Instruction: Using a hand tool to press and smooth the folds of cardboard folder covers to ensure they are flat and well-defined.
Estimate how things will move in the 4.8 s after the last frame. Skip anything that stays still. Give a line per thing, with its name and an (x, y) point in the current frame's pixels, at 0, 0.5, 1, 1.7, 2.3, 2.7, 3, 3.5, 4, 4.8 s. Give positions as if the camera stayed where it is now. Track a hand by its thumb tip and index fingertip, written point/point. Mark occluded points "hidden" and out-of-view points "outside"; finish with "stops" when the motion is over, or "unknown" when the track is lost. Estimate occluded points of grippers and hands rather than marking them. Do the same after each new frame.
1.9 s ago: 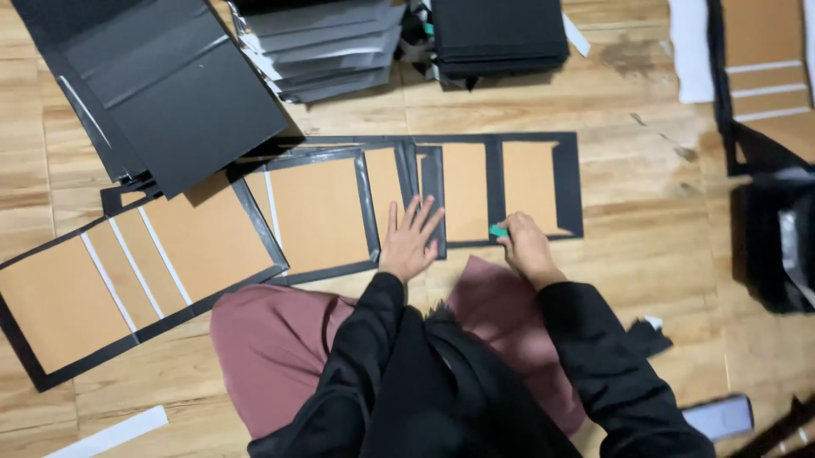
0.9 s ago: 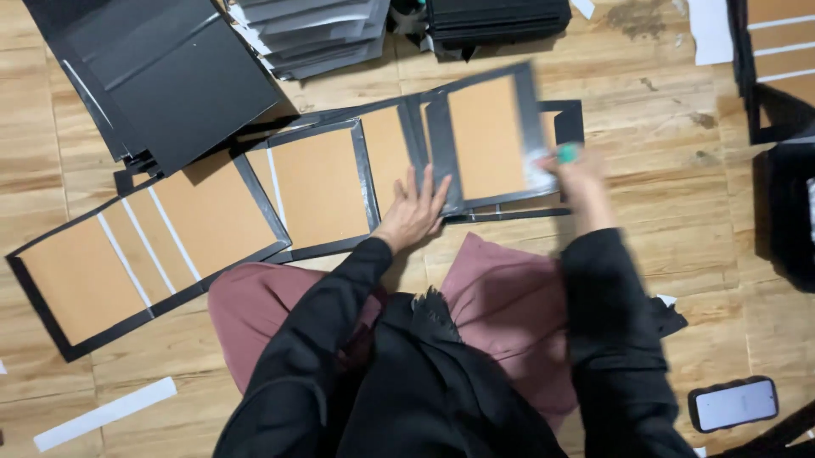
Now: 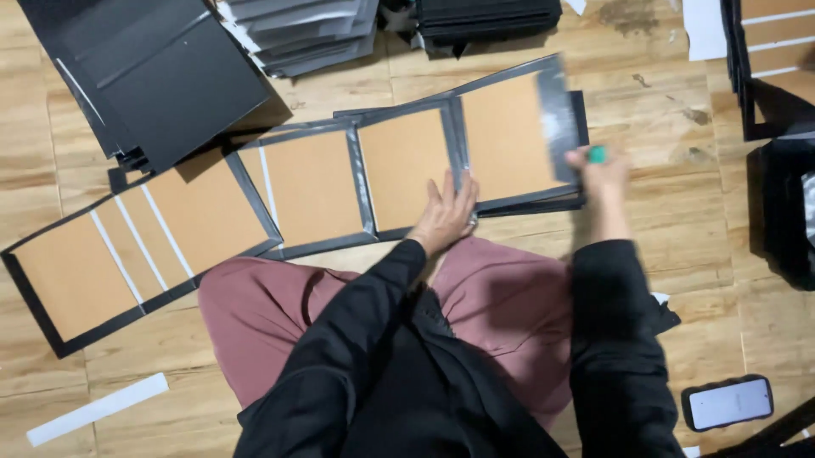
green hand tool: (596, 155) (578, 172) (526, 195) (519, 120) (449, 194) (418, 168) (417, 175) (424, 165) (546, 174) (522, 133)
black-edged cardboard folder cover: (405, 168) (405, 168) (405, 168) (405, 168) (405, 168) (357, 176) stops
black-edged cardboard folder cover: (507, 134) (478, 157) (455, 173) (464, 171) (464, 171) (464, 171) (464, 171) (464, 171) hidden hidden
black-edged cardboard folder cover: hidden hidden hidden hidden hidden hidden hidden (407, 146) (458, 172) (453, 169)
left hand: (473, 217)/(475, 181) (432, 215)/(435, 176) (417, 227)/(419, 187) (471, 229)/(477, 187) (360, 250)/(340, 186) (328, 254)/(309, 197) (309, 239)/(301, 195) (303, 243)/(297, 193) (305, 229)/(311, 196) (475, 234)/(482, 191)
right hand: (568, 152)/(583, 148) (559, 177)/(577, 171) (517, 204)/(534, 194) (519, 131)/(524, 116) (450, 195)/(440, 185) (394, 170)/(410, 175) (391, 159)/(397, 161) (407, 170)/(417, 169) (520, 174)/(533, 168) (519, 141)/(524, 128)

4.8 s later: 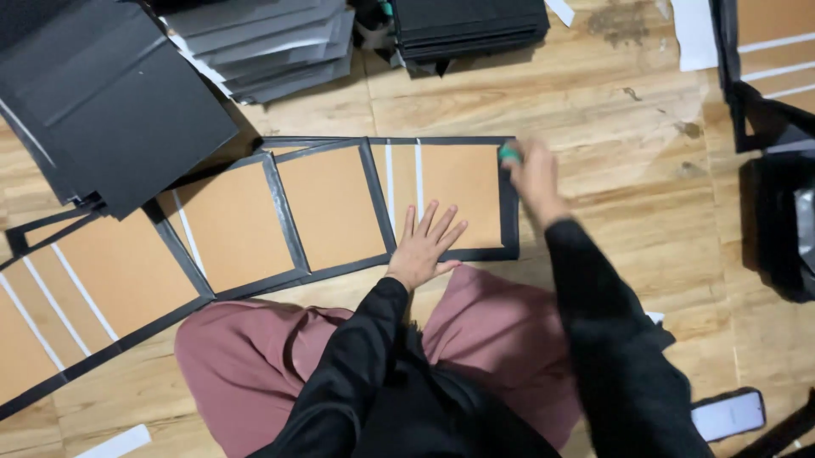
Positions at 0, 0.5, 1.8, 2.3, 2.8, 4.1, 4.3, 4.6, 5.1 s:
green hand tool: (508, 154) (512, 255) (523, 212) (508, 160) (485, 262) (522, 226) (526, 221) (532, 205) (502, 137)
black-edged cardboard folder cover: (61, 308) (61, 308) (61, 308) (61, 308) (61, 308) (153, 307) (285, 254) (364, 182) (368, 185)
black-edged cardboard folder cover: (229, 229) (229, 229) (229, 229) (229, 229) (229, 229) (370, 214) (382, 263) stops
black-edged cardboard folder cover: (329, 206) (329, 206) (385, 206) (383, 204) (383, 204) hidden hidden hidden hidden
left hand: (463, 266)/(468, 223) (463, 270)/(469, 226) (415, 259)/(409, 225) (419, 259)/(412, 225) (406, 264)/(397, 223) (197, 355)/(184, 326) (385, 295)/(410, 272) (449, 259)/(473, 218) (466, 243)/(458, 197)
right hand: (505, 163)/(510, 149) (512, 258)/(506, 249) (502, 211)/(527, 201) (497, 164)/(503, 149) (481, 264)/(474, 237) (496, 183)/(523, 180) (546, 191)/(547, 184) (537, 201)/(551, 180) (498, 145)/(507, 132)

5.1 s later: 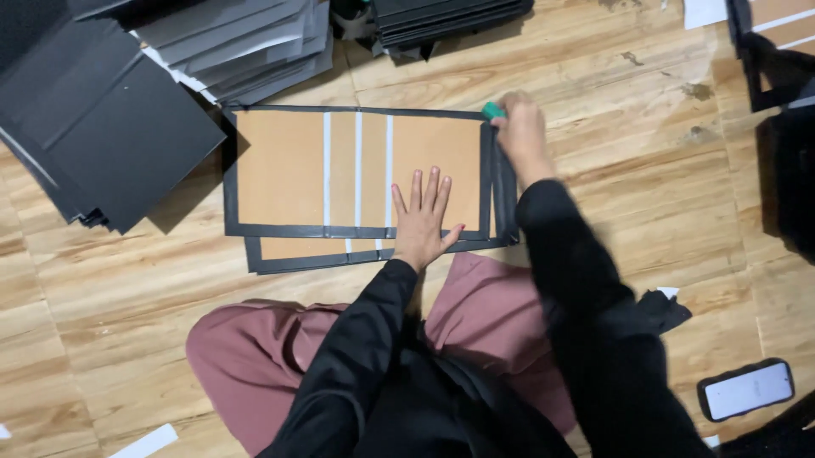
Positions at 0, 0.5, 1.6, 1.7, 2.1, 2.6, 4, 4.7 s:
green hand tool: (494, 112) (558, 263) hidden hidden hidden hidden hidden hidden
black-edged cardboard folder cover: (358, 173) (354, 171) (360, 284) (343, 301) (340, 294) (335, 260) (145, 414) outside
left hand: (462, 225)/(449, 178) (401, 152)/(387, 101) (321, 278)/(308, 253) (299, 306)/(272, 279) (194, 326)/(172, 295) (220, 288)/(158, 259) (79, 427)/(48, 436) outside
right hand: (491, 121)/(499, 106) (550, 259)/(540, 248) (490, 247)/(486, 214) (497, 269)/(497, 239) (503, 248)/(503, 237) (493, 232)/(521, 191) (287, 359)/(306, 345) (140, 92)/(134, 59)

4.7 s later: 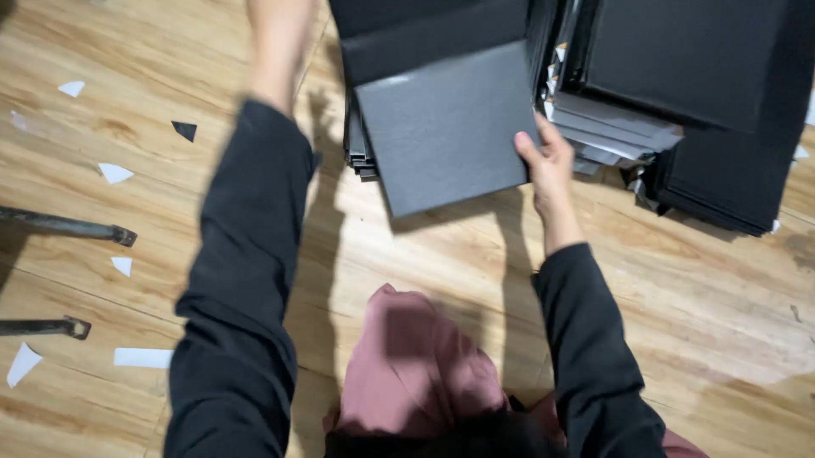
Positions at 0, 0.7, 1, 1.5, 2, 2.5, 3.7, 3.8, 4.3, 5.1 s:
black-edged cardboard folder cover: (433, 38) (417, 48) (413, 47) (411, 43) (458, 73) stops
left hand: (311, 35)/(245, 14) (368, 119)/(366, 129) (351, 114)/(346, 123) (364, 129)/(334, 131) (530, 284)/(525, 288) (602, 370)/(589, 385) (577, 320)/(581, 320) (589, 326)/(599, 329) (701, 359)/(717, 370) (674, 380)/(658, 369)
right hand: (520, 130)/(532, 108) (479, 114)/(486, 119) (469, 129)/(491, 124) (463, 140)/(476, 149) (616, 338)/(611, 335) (757, 390)/(741, 380) (802, 424)/(791, 417) outside/(808, 439) outside outside

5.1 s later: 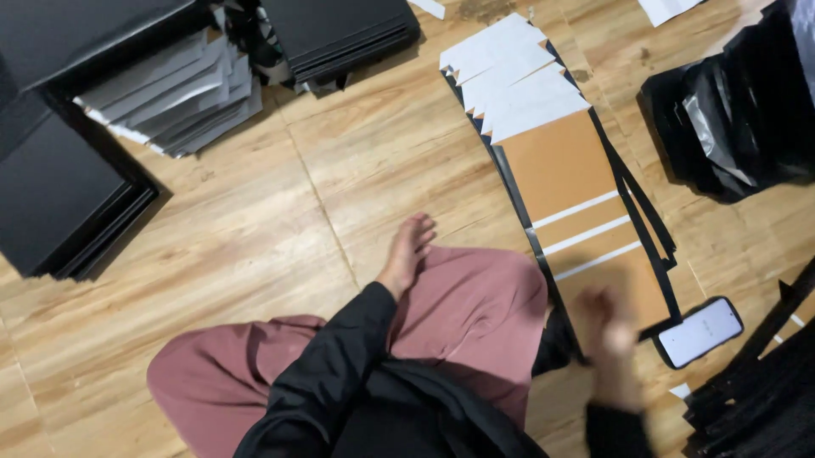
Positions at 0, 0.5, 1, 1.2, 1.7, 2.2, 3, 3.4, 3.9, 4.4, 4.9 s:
green hand tool: hidden hidden hidden hidden hidden hidden hidden hidden hidden (569, 194) (493, 194)
stack of covers with white flaps: (560, 191) (552, 173) (553, 193) (561, 187) (419, 127) (338, 146) (306, 209) (316, 212) (306, 211) stops
left hand: (416, 218)/(423, 215) (524, 191)/(508, 192) (505, 201)/(498, 206) (528, 215)/(496, 180) (409, 225)/(528, 196) (347, 217)/(352, 198) (258, 278)/(256, 283) (276, 284)/(286, 294) (324, 262)/(306, 231) (377, 209)/(399, 191) (365, 211)/(371, 205)
right hand: (613, 333)/(609, 293) (603, 137)/(614, 157) (584, 173)/(573, 154) (567, 169)/(579, 168) (540, 87)/(556, 98) (509, 108)/(516, 92) (361, 224)/(382, 233) (405, 242)/(407, 227) (565, 235)/(575, 218) (563, 195)/(575, 173) (489, 199)/(492, 173)

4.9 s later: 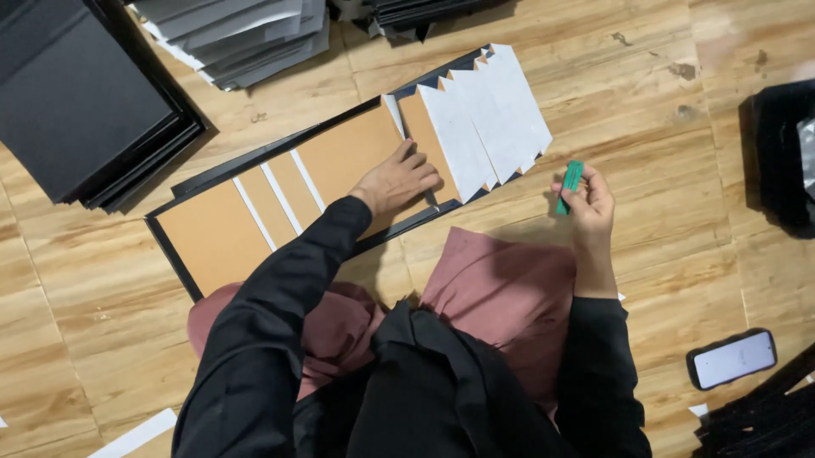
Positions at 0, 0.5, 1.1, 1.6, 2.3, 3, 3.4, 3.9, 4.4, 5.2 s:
green hand tool: (569, 187) (447, 159) (412, 180) (380, 111) (501, 207) (494, 201) (505, 191) (498, 191) (422, 173) (414, 227)
cardboard folder cover with end flap: (283, 201) (277, 213) (275, 212) (275, 212) (200, 245) (165, 257) stops
cardboard folder cover with end flap: hidden hidden hidden hidden (352, 179) (335, 176) (331, 176) (331, 183) (311, 189) (309, 192)
left hand: (422, 183)/(431, 177) (396, 208)/(412, 183) (387, 200)/(390, 187) (367, 190)/(372, 156) (348, 221)/(345, 204) (441, 177)/(468, 165) (433, 185)/(465, 166) (418, 197)/(439, 178) (402, 206)/(408, 190) (388, 191)/(382, 187)
right hand: (564, 192)/(573, 165) (445, 170)/(446, 150) (418, 182)/(422, 174) (384, 121)/(382, 105) (501, 203)/(500, 205) (483, 192)/(493, 194) (494, 182)/(504, 179) (505, 178)/(499, 174) (422, 179)/(424, 167) (424, 235)/(425, 227)

